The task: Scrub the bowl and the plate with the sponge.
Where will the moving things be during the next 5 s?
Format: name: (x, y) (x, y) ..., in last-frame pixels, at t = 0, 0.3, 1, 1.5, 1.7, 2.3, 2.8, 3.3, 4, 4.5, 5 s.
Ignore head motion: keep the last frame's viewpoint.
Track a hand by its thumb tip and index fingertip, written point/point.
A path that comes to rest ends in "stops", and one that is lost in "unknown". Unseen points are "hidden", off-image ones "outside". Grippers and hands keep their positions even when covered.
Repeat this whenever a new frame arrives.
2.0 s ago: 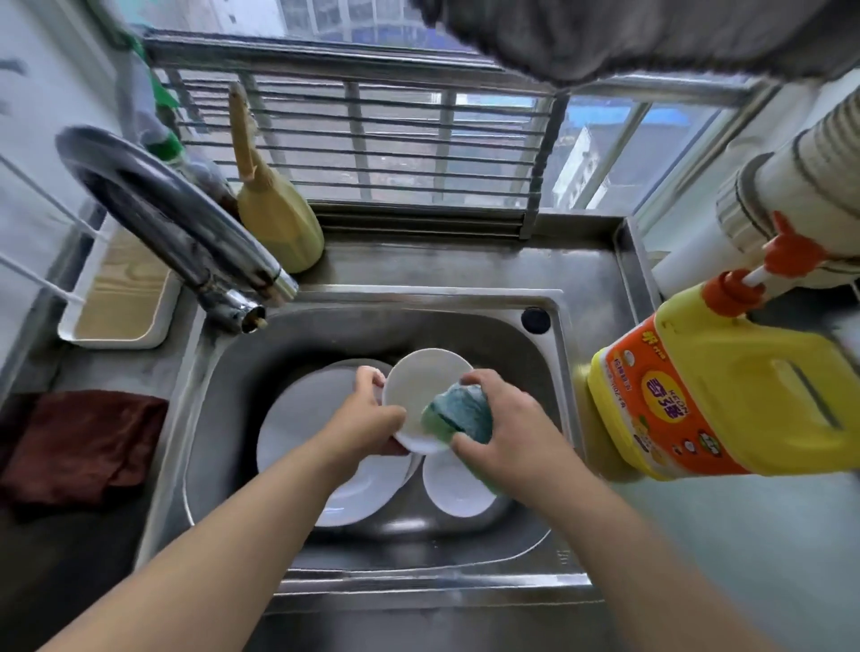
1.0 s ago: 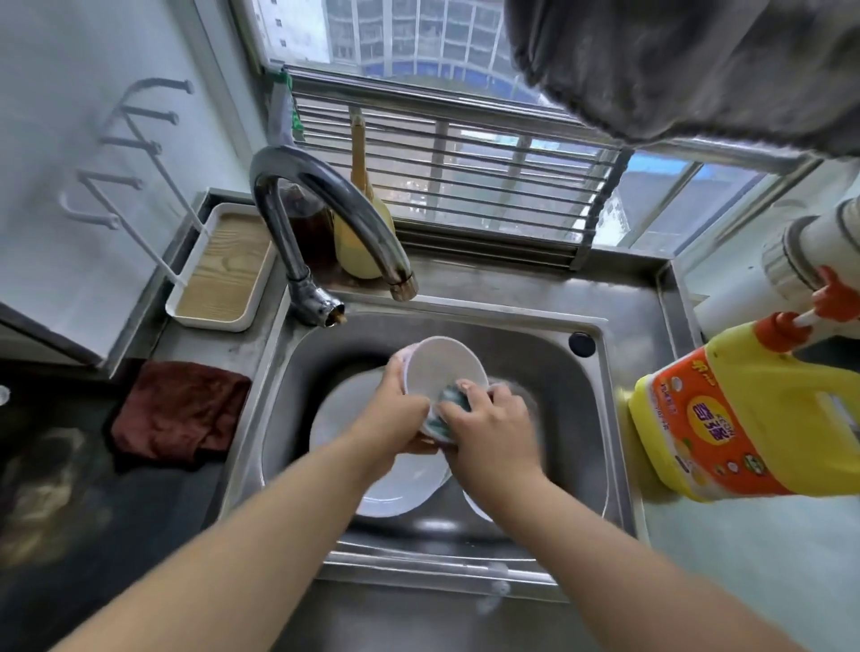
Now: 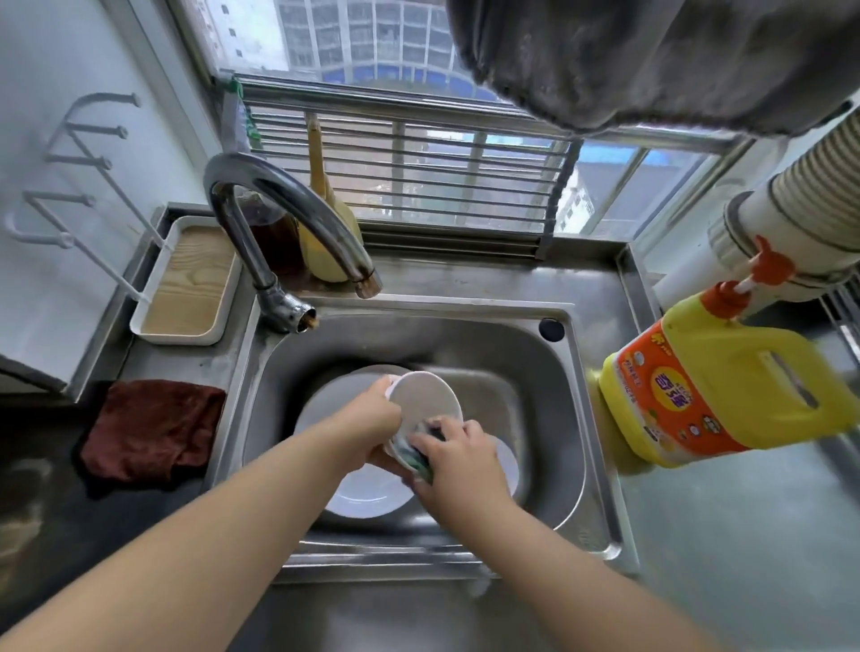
small white bowl: (423, 415) (432, 396) (419, 412) (421, 391) (414, 419) (412, 437) (416, 395) (417, 415) (427, 411) (419, 425) (415, 433)
green sponge: (418, 448) (430, 430) (427, 437) (428, 419) (434, 433) (432, 450) (421, 430) (433, 437) (432, 446) (433, 445) (429, 452)
left hand: (387, 428)/(416, 397) (416, 429)/(416, 373) (401, 437)/(415, 395) (402, 425)/(400, 375) (388, 435)/(411, 395) (384, 447)/(415, 401) (411, 430)/(407, 383) (398, 441)/(412, 394) (418, 455)/(413, 407) (398, 451)/(416, 405) (392, 452)/(422, 406)
right hand: (415, 493)/(412, 459) (426, 476)/(423, 451) (436, 458)/(424, 439) (431, 458)/(427, 431) (457, 449)/(436, 428) (457, 457)/(434, 439) (429, 459)/(423, 434) (454, 452)/(438, 435) (449, 466)/(438, 446) (453, 459)/(437, 441) (439, 453)/(429, 444)

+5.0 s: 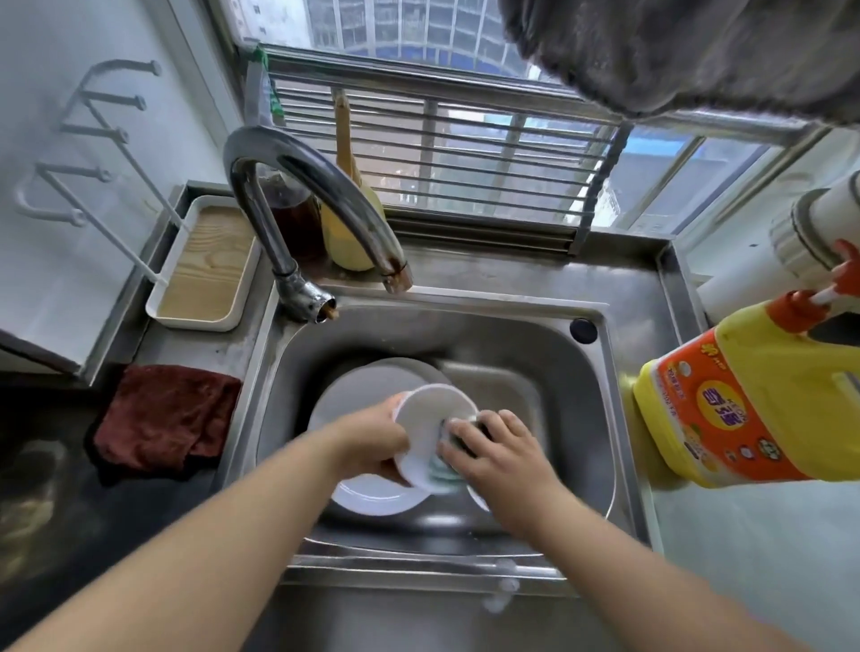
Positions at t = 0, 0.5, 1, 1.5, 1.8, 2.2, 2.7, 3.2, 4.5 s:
small white bowl: (435, 436) (436, 400) (430, 444) (432, 392) (431, 400) (433, 430) (435, 397) (427, 454) (428, 403)
green sponge: (450, 456) (440, 437) (454, 449) (438, 430) (439, 434) (449, 451) (441, 436) (452, 458) (439, 433)
left hand: (411, 455)/(443, 406) (420, 444)/(420, 390) (396, 447)/(436, 405) (421, 431)/(418, 383) (421, 443)/(424, 400) (408, 450)/(439, 410) (422, 437)/(418, 394) (399, 460)/(437, 424) (403, 445)/(432, 396)
right hand: (461, 457)/(450, 447) (458, 463)/(444, 440) (479, 439)/(455, 431) (452, 457)/(443, 428) (461, 462)/(445, 434) (468, 459)/(451, 439) (461, 460)/(447, 432) (472, 453)/(453, 443) (455, 457)/(444, 429)

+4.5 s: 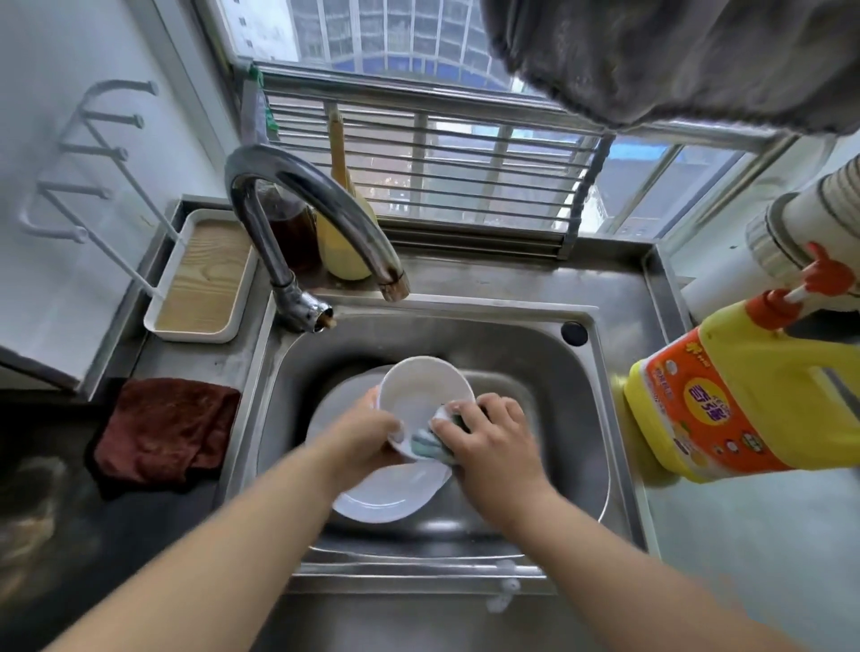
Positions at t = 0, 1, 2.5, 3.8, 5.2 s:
small white bowl: (426, 407) (421, 398) (422, 481) (443, 395) (444, 455)
green sponge: (437, 437) (425, 439) (456, 425) (439, 429) (465, 469)
left hand: (403, 449)/(429, 401) (412, 437)/(402, 387) (404, 464)/(434, 459) (424, 422)/(431, 378) (409, 437)/(442, 422)
right hand: (454, 459)/(442, 433) (433, 483)/(423, 446) (455, 445)/(427, 442) (440, 475)/(442, 446) (492, 497)/(466, 468)

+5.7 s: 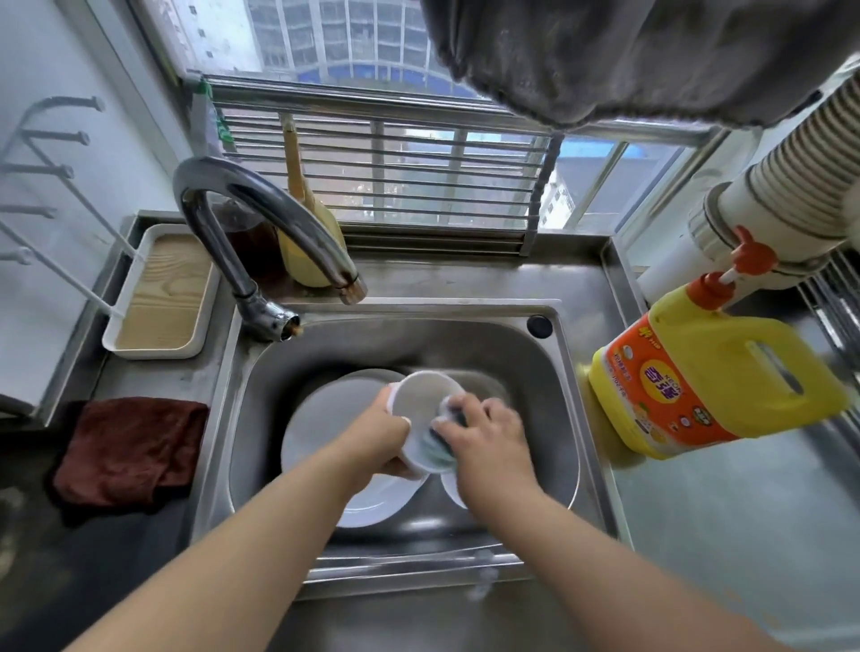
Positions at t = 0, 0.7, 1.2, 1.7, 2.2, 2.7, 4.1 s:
small white bowl: (429, 419) (456, 399) (479, 399) stops
green sponge: (443, 433) (526, 436) (529, 433) (452, 439) (372, 442) (392, 439) (426, 445)
large white plate: (351, 452) (351, 452) (351, 452) (358, 450) (362, 448) (379, 440) (378, 432)
left hand: (395, 433)/(419, 394) (422, 403)/(421, 407) (454, 409)/(444, 408) (317, 453)/(294, 448) (311, 452)/(288, 474) (331, 458)/(298, 459) (329, 430)/(305, 417)
right hand: (462, 504)/(433, 455) (532, 408)/(510, 414) (535, 409)/(507, 414) (451, 418)/(432, 424) (362, 425)/(356, 425) (383, 422)/(377, 421) (410, 439)/(415, 429)

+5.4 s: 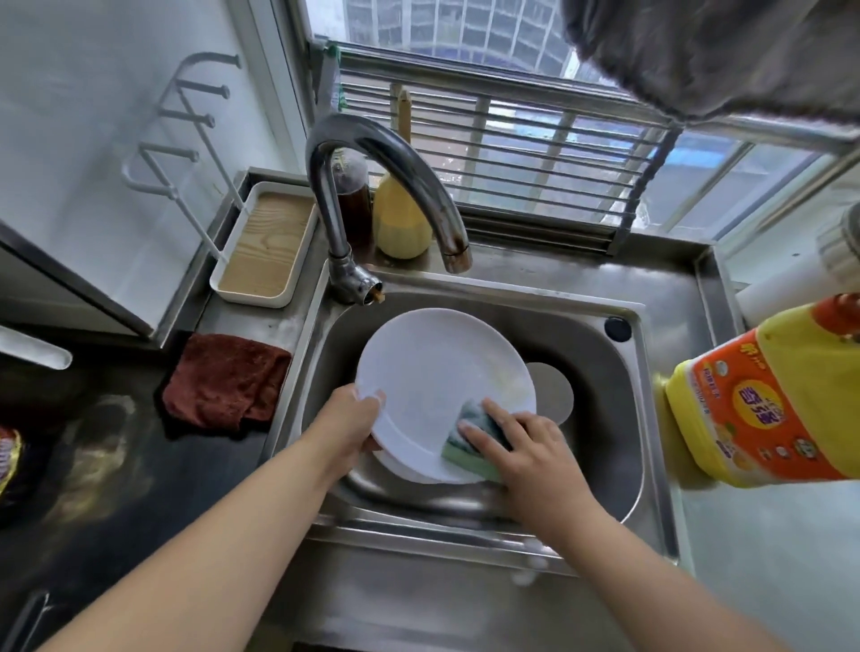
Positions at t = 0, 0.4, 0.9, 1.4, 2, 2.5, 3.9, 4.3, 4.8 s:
green sponge: (477, 440) (492, 442) (482, 429) (528, 425) (524, 432) (474, 432) (523, 419) (492, 417) (524, 424)
large white plate: (445, 394) (451, 406) (463, 397) (466, 410) (469, 408) (458, 395) (459, 400) (457, 380) (466, 398)
left hand: (383, 392)/(393, 385) (412, 438)/(424, 405) (451, 442)/(456, 399) (425, 443)/(437, 414) (434, 440)/(443, 413) (448, 443)/(451, 406) (416, 423)/(430, 399) (445, 427)/(454, 397) (423, 419)/(439, 403)
right hand: (486, 487)/(468, 428) (512, 467)/(484, 422) (498, 462)/(483, 419) (553, 460)/(529, 412) (543, 466)/(520, 414) (495, 471)/(475, 425) (545, 443)/(528, 403) (517, 437)/(497, 407) (544, 436)/(524, 407)

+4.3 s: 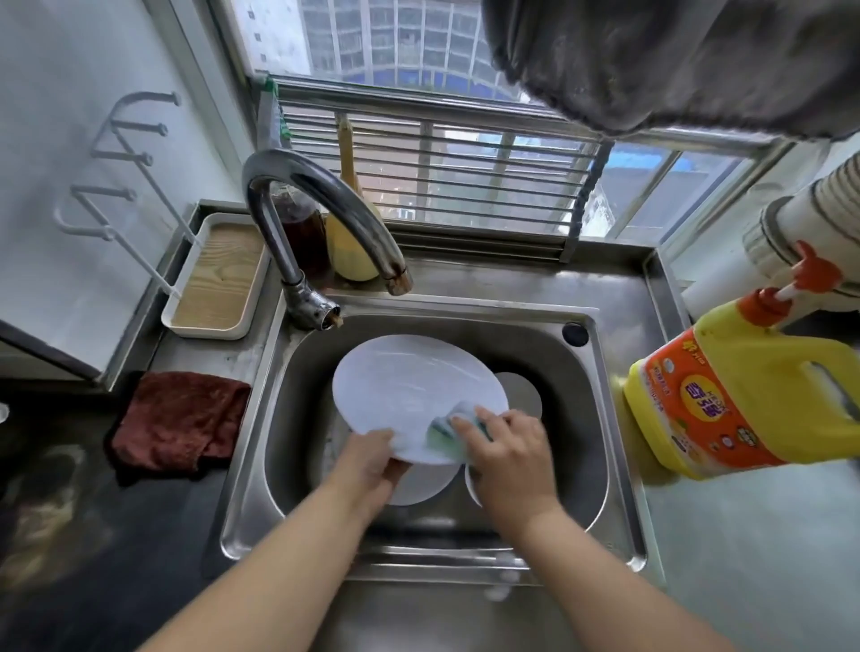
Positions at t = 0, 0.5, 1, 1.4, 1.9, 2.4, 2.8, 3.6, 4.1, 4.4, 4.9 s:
green sponge: (456, 432) (488, 436) (435, 433) (431, 465) (462, 438) (430, 372) (516, 451) (531, 403) (561, 373) (547, 312) (478, 399)
large white plate: (419, 398) (429, 416) (423, 390) (412, 406) (412, 422) (443, 446) (417, 406) (424, 407) (454, 442) (444, 388) (427, 400)
left hand: (409, 446)/(418, 415) (387, 440)/(403, 423) (414, 440)/(429, 419) (390, 447)/(401, 415) (389, 471)/(403, 425) (399, 475)/(419, 432) (374, 420)/(373, 382) (397, 447)/(393, 412) (395, 461)/(406, 424) (384, 401)/(395, 378) (374, 390)/(394, 355)
right hand: (481, 450)/(460, 422) (508, 446)/(486, 419) (464, 462)/(443, 422) (425, 495)/(427, 445) (470, 442)/(456, 401) (433, 398)/(428, 357) (496, 444)/(516, 400) (533, 383)/(516, 381) (522, 388)/(525, 370) (513, 337)/(526, 295) (489, 434)/(463, 371)

